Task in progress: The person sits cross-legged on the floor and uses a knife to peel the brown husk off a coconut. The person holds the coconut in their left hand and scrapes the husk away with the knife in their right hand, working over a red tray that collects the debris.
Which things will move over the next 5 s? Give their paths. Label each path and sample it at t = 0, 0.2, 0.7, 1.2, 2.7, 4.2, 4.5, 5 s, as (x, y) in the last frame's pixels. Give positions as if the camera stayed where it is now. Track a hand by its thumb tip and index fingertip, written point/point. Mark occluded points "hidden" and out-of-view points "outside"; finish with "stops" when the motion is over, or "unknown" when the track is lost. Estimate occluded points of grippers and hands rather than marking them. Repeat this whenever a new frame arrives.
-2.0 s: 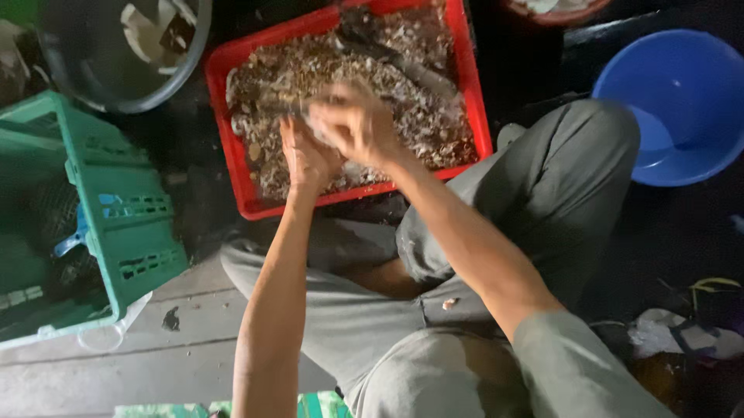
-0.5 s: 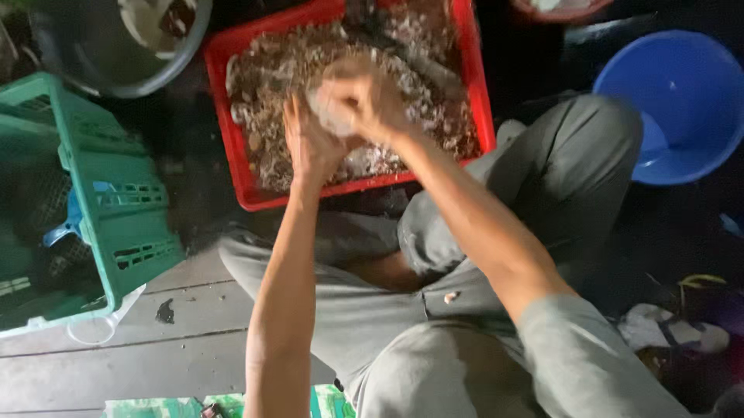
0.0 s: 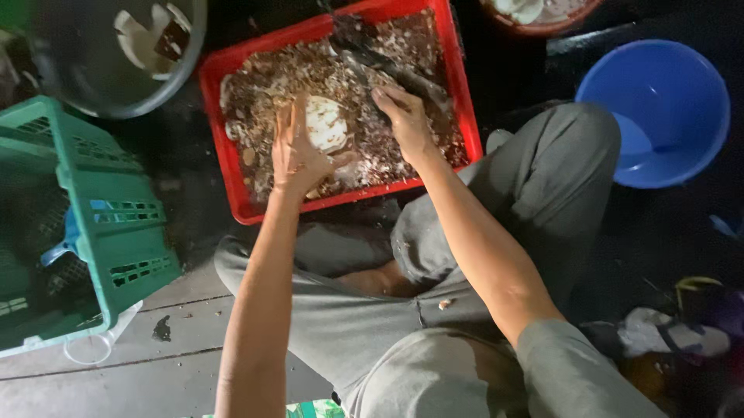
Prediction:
small dark peeling knife: (374, 88) (310, 119) (317, 97) (333, 107) (331, 86) (341, 96) (324, 94) (367, 90)
left hand: (355, 156)/(303, 87) (353, 138)/(309, 87) (359, 142)/(312, 95) (361, 138)/(310, 93) (354, 146)/(301, 101) (362, 145)/(320, 104) (312, 113)/(317, 91) (364, 157)/(286, 100)
right hand: (377, 100)/(372, 95) (336, 109)/(337, 110) (330, 99)/(331, 106) (350, 105)/(346, 89) (330, 112)/(326, 114) (343, 103)/(338, 93) (328, 111)/(323, 103) (376, 100)/(371, 90)

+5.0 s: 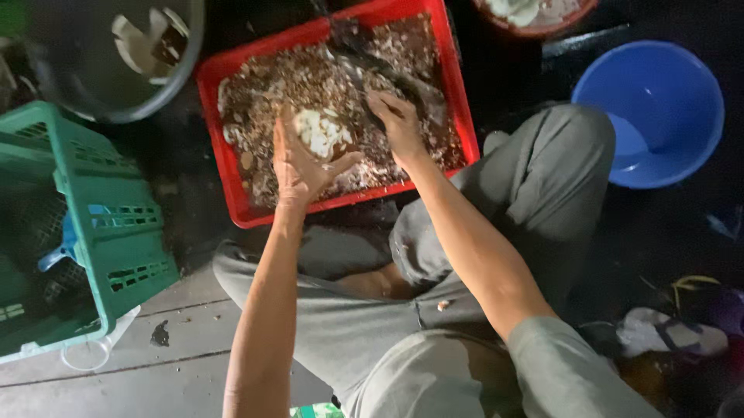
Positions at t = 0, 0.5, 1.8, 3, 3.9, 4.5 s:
partly peeled coconut: (322, 134) (324, 132) (337, 128) (330, 133) (334, 124) (322, 125)
small dark peeling knife: (363, 91) (296, 120) (310, 104) (364, 104) (311, 98) (315, 104)
left hand: (361, 157)/(283, 101) (360, 143)/(299, 99) (363, 142)/(301, 104) (366, 145)/(284, 105) (365, 139)/(300, 98) (350, 142)/(298, 110)
right hand: (372, 100)/(367, 91) (319, 111)/(320, 115) (319, 120)/(320, 117) (368, 104)/(363, 95) (325, 119)/(325, 117) (329, 113)/(329, 115)

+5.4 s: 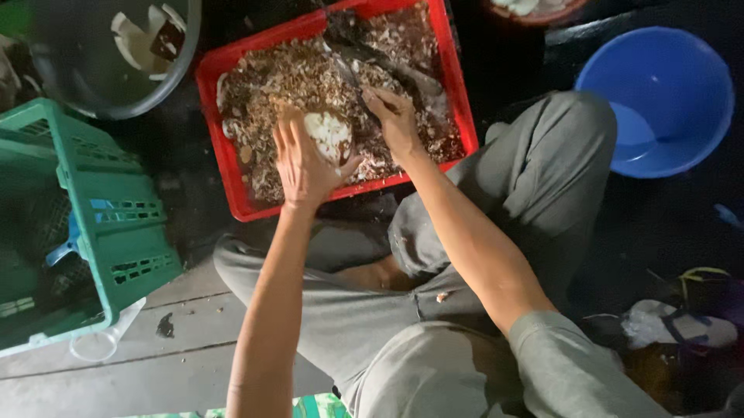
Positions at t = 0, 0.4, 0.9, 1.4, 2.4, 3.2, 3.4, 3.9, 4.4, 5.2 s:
partly peeled coconut: (327, 137) (321, 140) (325, 142) (329, 138) (313, 131) (320, 123) (323, 129) (321, 132) (315, 127) (311, 133)
small dark peeling knife: (359, 87) (320, 117) (306, 110) (316, 103) (309, 96) (293, 105) (316, 97) (355, 92) (291, 146) (288, 132)
left hand: (356, 158)/(296, 109) (349, 159)/(291, 110) (350, 149)/(306, 113) (355, 152)/(296, 106) (328, 142)/(287, 111) (352, 137)/(289, 99) (316, 124)/(309, 106) (359, 143)/(284, 108) (355, 145)/(293, 106) (348, 146)/(296, 106)
right hand: (369, 101)/(366, 92) (335, 116)/(332, 116) (320, 119)/(318, 116) (332, 118)/(326, 109) (325, 114)/(323, 100) (308, 111)/(308, 112) (322, 104)/(321, 101) (361, 102)/(356, 98) (313, 140)/(313, 138) (312, 126)/(316, 129)

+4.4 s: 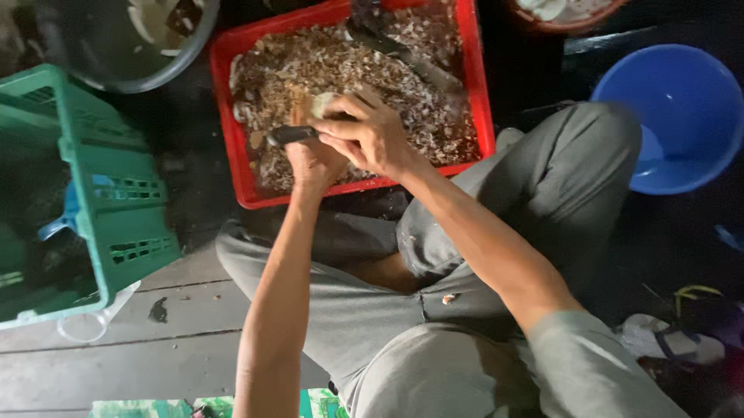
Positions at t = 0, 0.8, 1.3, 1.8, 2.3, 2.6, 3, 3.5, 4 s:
partly peeled coconut: (329, 117) (325, 122) (333, 131) (338, 132) (343, 115) (340, 117) (333, 128) (341, 132) (347, 131)
small dark peeling knife: (305, 134) (304, 119) (317, 100) (333, 101) (318, 112) (332, 85) (311, 106) (379, 81) (382, 76)
left hand: (368, 139)/(309, 94) (361, 139)/(312, 94) (353, 159)/(328, 108) (354, 166)/(329, 116) (373, 141)/(337, 99) (368, 136)/(320, 98) (366, 144)/(318, 102) (359, 169)/(317, 100) (363, 172)/(330, 95)
right hand: (328, 129)/(328, 128) (328, 116)/(331, 119) (335, 99)/(338, 108) (347, 113)/(334, 107) (337, 123)/(333, 111) (339, 111)/(336, 107) (332, 110)/(330, 110) (389, 91)/(384, 86) (398, 87)/(392, 79)

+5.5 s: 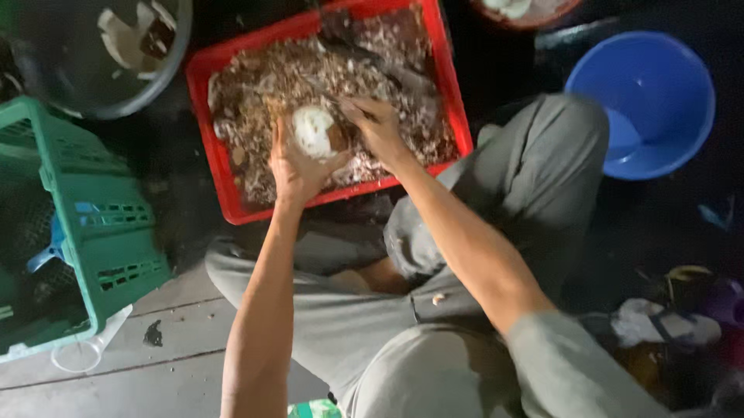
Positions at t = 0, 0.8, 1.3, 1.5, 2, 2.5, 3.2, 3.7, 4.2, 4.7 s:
small dark peeling knife: (337, 100) (357, 88) (358, 89) (294, 125) (300, 115) (304, 121) (290, 97) (318, 110) (313, 114) (326, 108)
left hand: (350, 148)/(289, 103) (347, 164)/(300, 84) (349, 164)/(292, 100) (349, 153)/(312, 101) (347, 150)/(288, 99) (347, 154)/(281, 104) (353, 138)/(285, 87) (348, 138)/(300, 91) (357, 149)/(304, 97) (342, 142)/(283, 92)
right hand: (349, 105)/(343, 104) (370, 102)/(363, 93) (364, 101)/(357, 98) (318, 125)/(321, 128) (322, 116)/(320, 110) (326, 121)/(323, 120) (312, 105)/(306, 95) (346, 110)/(342, 108) (332, 112)/(326, 101) (336, 116)/(329, 106)

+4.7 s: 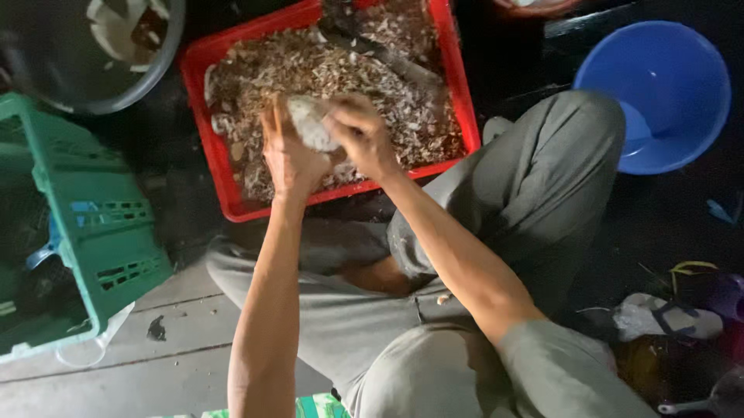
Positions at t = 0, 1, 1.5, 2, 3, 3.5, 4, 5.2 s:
partly peeled coconut: (315, 123) (325, 126) (319, 122) (318, 124) (318, 120) (320, 124) (328, 126) (329, 127)
small dark peeling knife: (320, 104) (381, 70) (300, 116) (300, 122) (309, 115) (297, 114) (370, 76) (309, 97)
left hand: (337, 139)/(276, 90) (350, 150)/(318, 100) (352, 143)/(318, 102) (285, 116)/(313, 101) (352, 147)/(320, 109) (351, 146)/(313, 101) (351, 164)/(304, 79) (352, 149)/(312, 101)
right hand: (330, 113)/(323, 103) (389, 83)/(383, 72) (324, 111)/(320, 108) (326, 116)/(325, 110) (328, 118)/(328, 116) (319, 111)/(319, 102) (376, 87)/(367, 82) (320, 111)/(320, 108)

